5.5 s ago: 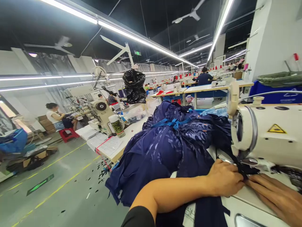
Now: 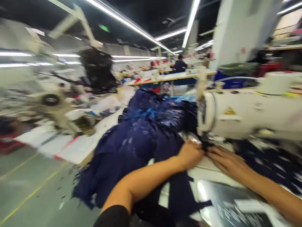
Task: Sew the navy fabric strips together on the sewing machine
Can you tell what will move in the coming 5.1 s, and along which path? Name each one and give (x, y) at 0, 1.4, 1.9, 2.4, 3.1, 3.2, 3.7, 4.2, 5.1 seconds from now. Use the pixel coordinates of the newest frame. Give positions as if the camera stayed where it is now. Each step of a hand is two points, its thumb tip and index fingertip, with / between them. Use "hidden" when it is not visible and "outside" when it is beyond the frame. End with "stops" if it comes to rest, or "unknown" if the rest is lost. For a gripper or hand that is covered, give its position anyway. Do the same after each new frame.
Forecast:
navy fabric panel with strap: (205, 146) (201, 140) (201, 139) (198, 137) (194, 133) (194, 133) (192, 131) (193, 129) (194, 136)
navy fabric panel with strap: (182, 192) (182, 192) (182, 192) (182, 192) (182, 192) (182, 192) (182, 192) (182, 192) (192, 178)
left hand: (205, 157)/(200, 159) (195, 153)/(204, 151) (195, 149)/(204, 149) (194, 144)/(202, 143) (193, 142)/(199, 137) (193, 142)/(199, 138) (194, 141)/(199, 138) (195, 138)/(197, 137) (177, 168)/(184, 170)
right hand: (204, 152)/(199, 153) (214, 153)/(206, 152) (211, 153)/(205, 150) (212, 143)/(207, 143) (213, 145)/(213, 146) (213, 146)/(212, 146) (211, 145)/(211, 147) (211, 144)/(210, 145) (245, 150)/(245, 154)

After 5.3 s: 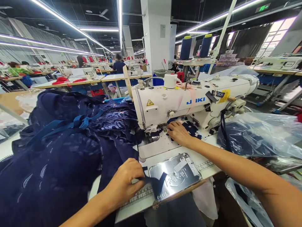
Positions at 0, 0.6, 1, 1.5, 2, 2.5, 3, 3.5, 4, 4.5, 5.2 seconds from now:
navy fabric panel with strap: (144, 177) (148, 142) (148, 147) (146, 146) (147, 147) (148, 142) (147, 140) (147, 139) (145, 139) (143, 138) (142, 136)
small navy fabric strip: (168, 131) (161, 141) (155, 139) (153, 141) (151, 141) (150, 137) (151, 137) (151, 136) hidden hidden hidden
left hand: (145, 173)/(142, 183) (148, 151)/(155, 147) (149, 159)/(156, 152) (152, 157)/(155, 154) (149, 158)/(153, 155) (151, 151)/(154, 149) (152, 149)/(154, 146) (147, 149)/(152, 146) (147, 148)/(152, 143) (146, 150)/(152, 145) (141, 149)/(151, 145)
right hand: (168, 134)/(169, 136) (160, 142)/(162, 140) (158, 141)/(159, 143) (155, 142)/(155, 144) (157, 147)/(154, 147) (158, 141)/(152, 141) (160, 139)/(152, 138) (158, 140)/(153, 139) (156, 142)/(152, 144) (156, 144)/(152, 145) (154, 145)/(153, 146)

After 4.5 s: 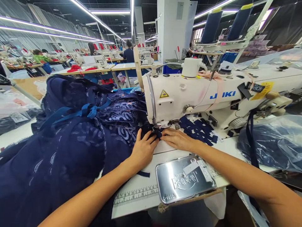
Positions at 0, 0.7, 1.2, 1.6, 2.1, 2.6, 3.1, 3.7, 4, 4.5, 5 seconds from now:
navy fabric panel with strap: (151, 132) (151, 131) (149, 129) (147, 125) (144, 123) (144, 122) (144, 121) (144, 130) hidden hidden hidden
navy fabric panel with strap: hidden hidden hidden hidden hidden hidden hidden (116, 183) (125, 173) (169, 179) (156, 144)
small navy fabric strip: hidden hidden hidden hidden hidden hidden hidden hidden hidden (182, 124) (171, 129)
left hand: (153, 145)/(160, 140) (148, 143)/(158, 141) (146, 139)/(157, 136) (152, 135)/(153, 135) (149, 134)/(153, 130) (149, 133)/(153, 128) (150, 130)/(153, 128) (98, 177)/(112, 168) (116, 200)/(128, 199) (153, 165)/(161, 170) (160, 149)/(155, 156)
right hand: (165, 140)/(160, 140) (163, 141)/(160, 141) (164, 139)/(159, 137) (162, 126)/(161, 128) (163, 132)/(163, 131) (162, 132)/(162, 132) (162, 130)/(161, 130) (166, 135)/(164, 134) (171, 143)/(171, 144) (183, 126)/(183, 127) (172, 134)/(173, 136)

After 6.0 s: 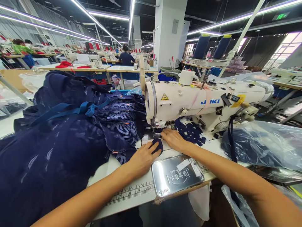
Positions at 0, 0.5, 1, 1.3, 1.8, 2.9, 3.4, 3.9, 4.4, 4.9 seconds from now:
navy fabric panel with strap: (157, 146) (156, 144) (157, 147) (157, 143) (156, 141) (150, 135) (150, 134) (148, 134) (147, 134) (148, 132)
left hand: (150, 158)/(160, 152) (155, 154)/(159, 152) (152, 155)/(158, 150) (153, 149)/(158, 146) (153, 148)/(157, 145) (145, 139)/(148, 144) (152, 144)/(156, 139) (149, 146)/(156, 141) (146, 149)/(155, 142) (144, 144)/(154, 141)
right hand: (163, 137)/(162, 139) (159, 138)/(162, 140) (160, 142)/(159, 143) (162, 139)/(157, 138) (163, 138)/(155, 136) (159, 139)/(157, 139) (158, 138)/(157, 139) (162, 140)/(157, 142) stops

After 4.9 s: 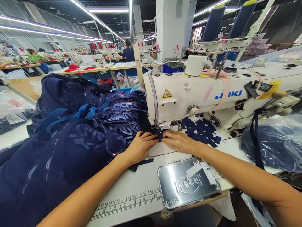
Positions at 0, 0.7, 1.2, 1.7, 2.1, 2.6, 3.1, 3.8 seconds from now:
navy fabric panel with strap: (152, 132) (151, 131) (147, 125) (144, 123) (144, 122) (144, 121) (145, 129) (135, 148)
left hand: (148, 146)/(160, 142) (147, 140)/(159, 137) (155, 137)/(152, 138) (148, 134)/(153, 131) (148, 134)/(154, 130) (149, 132)/(155, 129) (151, 146)/(155, 139) (126, 158)/(127, 156)
right hand: (165, 142)/(161, 142) (165, 142)/(160, 137) (164, 128)/(164, 131) (164, 132)/(163, 134) (165, 133)/(163, 134) (164, 131)/(164, 134) (167, 133)/(164, 134) (145, 174)/(141, 172)

